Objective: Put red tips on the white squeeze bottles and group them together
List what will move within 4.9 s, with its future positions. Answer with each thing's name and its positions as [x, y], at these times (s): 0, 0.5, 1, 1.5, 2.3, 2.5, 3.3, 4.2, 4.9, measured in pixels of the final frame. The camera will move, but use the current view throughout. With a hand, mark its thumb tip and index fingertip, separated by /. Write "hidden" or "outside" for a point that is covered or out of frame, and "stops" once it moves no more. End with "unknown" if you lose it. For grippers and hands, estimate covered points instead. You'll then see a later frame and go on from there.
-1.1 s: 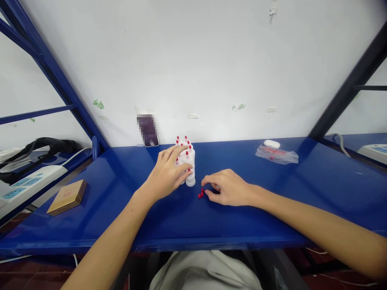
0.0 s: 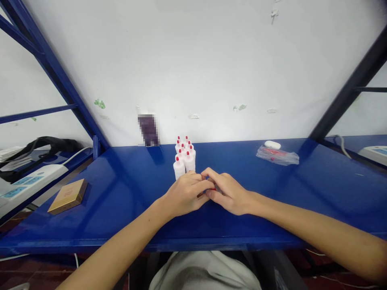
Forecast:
white squeeze bottle: hidden hidden hidden [213, 178] [218, 179] [220, 179] [221, 184] [200, 168] [191, 161]
small red bottle tip: hidden hidden [187, 164] [187, 160] [187, 154] [187, 154] [187, 154] hidden hidden
small red bottle tip: [202, 195] [202, 195] [202, 195] [202, 195] [207, 185] [208, 182] hidden [192, 164] hidden
left hand: [211, 189]/[212, 190] [212, 194]/[217, 194] [190, 169]/[189, 166] [189, 168]/[191, 162] [204, 195]/[207, 197] [207, 183]/[214, 182] [209, 186]/[217, 185] [193, 169]/[195, 166] [194, 162]/[200, 158]
right hand: [207, 193]/[204, 187] [214, 195]/[204, 186] [210, 176]/[208, 181] [210, 182]/[205, 180] [214, 182]/[212, 188] [215, 182]/[217, 189] [209, 185]/[221, 194] [212, 174]/[207, 178] [210, 176]/[207, 177]

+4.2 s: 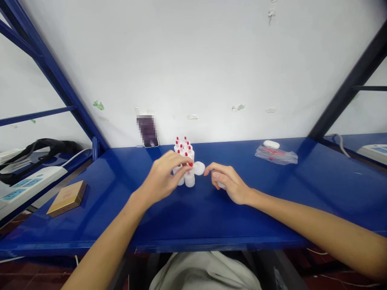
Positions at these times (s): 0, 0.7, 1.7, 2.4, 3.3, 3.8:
white squeeze bottle: [198, 168] [189, 161] hidden hidden hidden hidden
white squeeze bottle: [221, 184] [220, 177] hidden [187, 155] [182, 159] hidden
left hand: [191, 169]/[194, 166] [193, 162]/[199, 158] [216, 187]/[227, 183] [189, 154]/[186, 154] [191, 160]/[191, 159] [162, 147]/[164, 156]
right hand: [211, 173]/[206, 178] [208, 176]/[206, 177] [214, 184]/[207, 174] [213, 171]/[208, 170] [208, 176]/[209, 183] [206, 176]/[210, 184]

